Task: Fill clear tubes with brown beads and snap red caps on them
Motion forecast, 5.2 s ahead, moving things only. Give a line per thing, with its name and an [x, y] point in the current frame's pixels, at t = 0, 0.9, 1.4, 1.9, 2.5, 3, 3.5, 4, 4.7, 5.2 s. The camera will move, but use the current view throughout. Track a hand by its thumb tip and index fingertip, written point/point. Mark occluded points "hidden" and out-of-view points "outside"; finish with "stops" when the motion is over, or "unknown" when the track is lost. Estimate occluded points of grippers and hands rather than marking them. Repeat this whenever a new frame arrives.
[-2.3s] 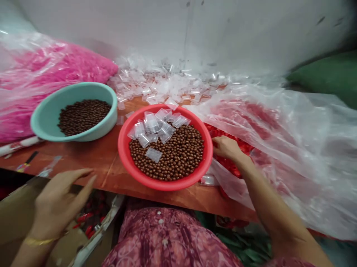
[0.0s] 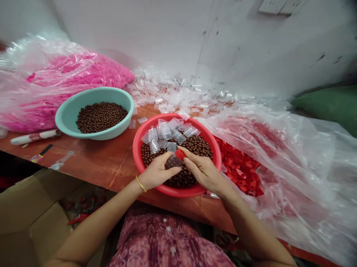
clear plastic tube: [173, 162] [174, 171] [161, 178] hidden hidden hidden hidden hidden hidden hidden
red cap: [180, 154] [181, 168] [166, 174] hidden hidden hidden hidden hidden hidden hidden
clear plastic tube: [155, 146] [155, 146] [155, 146] [155, 146] hidden hidden [181, 152] [171, 155] [171, 159] [171, 161]
red cap: hidden hidden hidden hidden [261, 154] [236, 152] [208, 149] [192, 152] [177, 151] [177, 153]
left hand: [180, 168]/[178, 164] [177, 176]/[174, 176] [163, 176]/[160, 175] [113, 172]/[119, 166] [160, 152]/[158, 152] [180, 157]/[178, 158] [184, 156]/[183, 149] [178, 159]/[175, 153] [177, 164]/[177, 156] [179, 166]/[179, 159]
right hand: [184, 160]/[174, 149] [186, 143]/[166, 142] [198, 146]/[179, 142] [229, 162]/[222, 161] [254, 160]/[252, 159] [244, 155]/[241, 156] [211, 152]/[209, 146] [189, 150]/[193, 152] [178, 149]/[171, 152] [179, 152]/[169, 152]

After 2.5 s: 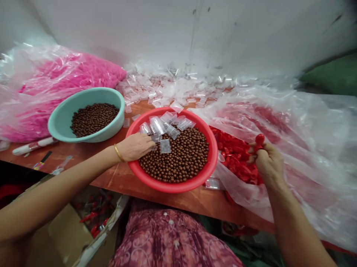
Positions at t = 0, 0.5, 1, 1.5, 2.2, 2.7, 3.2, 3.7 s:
clear plastic tube: hidden hidden [172, 148] [160, 152] [161, 156] [162, 158] [165, 160] [166, 164]
red cap: [259, 141] [231, 142] [199, 142] [181, 148] [167, 148] [167, 149] [170, 154] [169, 157]
left hand: [152, 150]/[152, 149] [175, 152]/[173, 153] [174, 152]/[174, 144] [165, 156]/[165, 150] [167, 161]/[168, 152] [169, 163]/[171, 155] [167, 165]/[167, 164] [167, 169]/[168, 166]
right hand: [253, 149]/[251, 147] [239, 144]/[238, 145] [202, 145]/[201, 139] [177, 146]/[181, 148] [166, 146]/[162, 149] [167, 148]/[160, 148] [170, 150]/[162, 152] [168, 157]/[163, 153]

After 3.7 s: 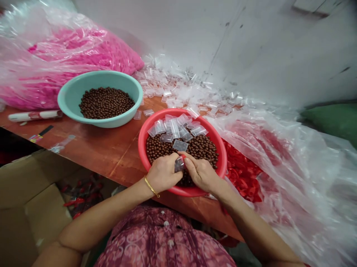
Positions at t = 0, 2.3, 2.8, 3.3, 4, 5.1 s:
clear plastic tube: [180, 145] [180, 145] [184, 145] [172, 156] [192, 154] [195, 154]
right hand: [185, 158]/[176, 153] [242, 155]/[235, 153] [243, 155]/[235, 150] [233, 152]/[235, 148] [241, 161]/[242, 155] [209, 152]/[198, 142]

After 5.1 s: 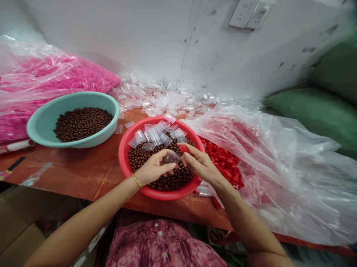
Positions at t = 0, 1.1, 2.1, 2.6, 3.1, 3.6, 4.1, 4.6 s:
clear plastic tube: [172, 158] [171, 166] [174, 173] hidden hidden hidden hidden hidden
red cap: [183, 149] [174, 159] [176, 170] hidden hidden hidden hidden hidden
clear plastic tube: [148, 146] [148, 146] [148, 146] [148, 146] [148, 146] [150, 152] [152, 159] [157, 156]
red cap: hidden hidden hidden hidden hidden [223, 156] [218, 160] [218, 162]
left hand: [180, 165]/[178, 160] [170, 169]/[169, 166] [172, 176]/[170, 170] unknown
right hand: [183, 153]/[174, 146] [176, 161]/[167, 153] [172, 144]/[160, 134] [210, 149]/[205, 147] [209, 151]/[208, 153] [217, 161]/[216, 159] [211, 164]/[208, 162] [210, 167]/[208, 165]

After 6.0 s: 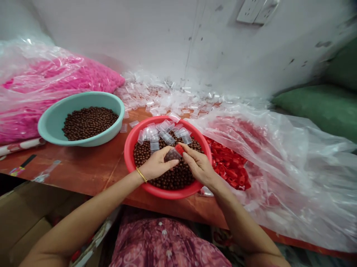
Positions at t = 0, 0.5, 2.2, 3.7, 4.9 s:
clear plastic tube: [155, 145] [155, 145] [155, 145] [165, 157] [169, 152]
red cap: hidden hidden hidden [200, 140] [175, 147]
left hand: [179, 161]/[179, 156] [177, 163]/[172, 163] [94, 178]/[102, 171] [161, 158]/[162, 158] [178, 159]/[177, 150]
right hand: [183, 153]/[175, 143] [177, 161]/[169, 149] [223, 151]/[221, 153] [200, 134]/[193, 140] [181, 151]/[176, 152]

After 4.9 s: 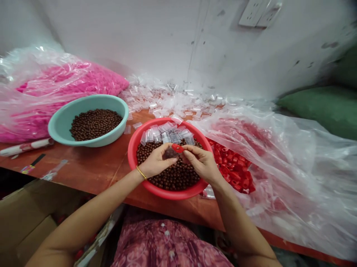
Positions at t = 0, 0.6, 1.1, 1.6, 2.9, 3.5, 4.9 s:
clear plastic tube: [172, 153] [169, 155] [169, 161] [169, 163] hidden hidden hidden
red cap: [178, 148] [172, 150] [173, 157] [173, 160] hidden hidden hidden
clear plastic tube: hidden hidden hidden hidden [146, 138] [147, 139] [170, 158]
left hand: [180, 160]/[180, 151] [180, 162]/[178, 156] [170, 169]/[170, 168] [174, 170]/[170, 169] [90, 192]/[100, 180] [148, 137]/[149, 138] [169, 161]/[169, 162]
right hand: [183, 151]/[178, 153] [177, 151]/[171, 150] [176, 163]/[170, 152] [175, 165]/[171, 158] [220, 153]/[223, 155] [194, 157]/[192, 156] [199, 154]/[196, 152]

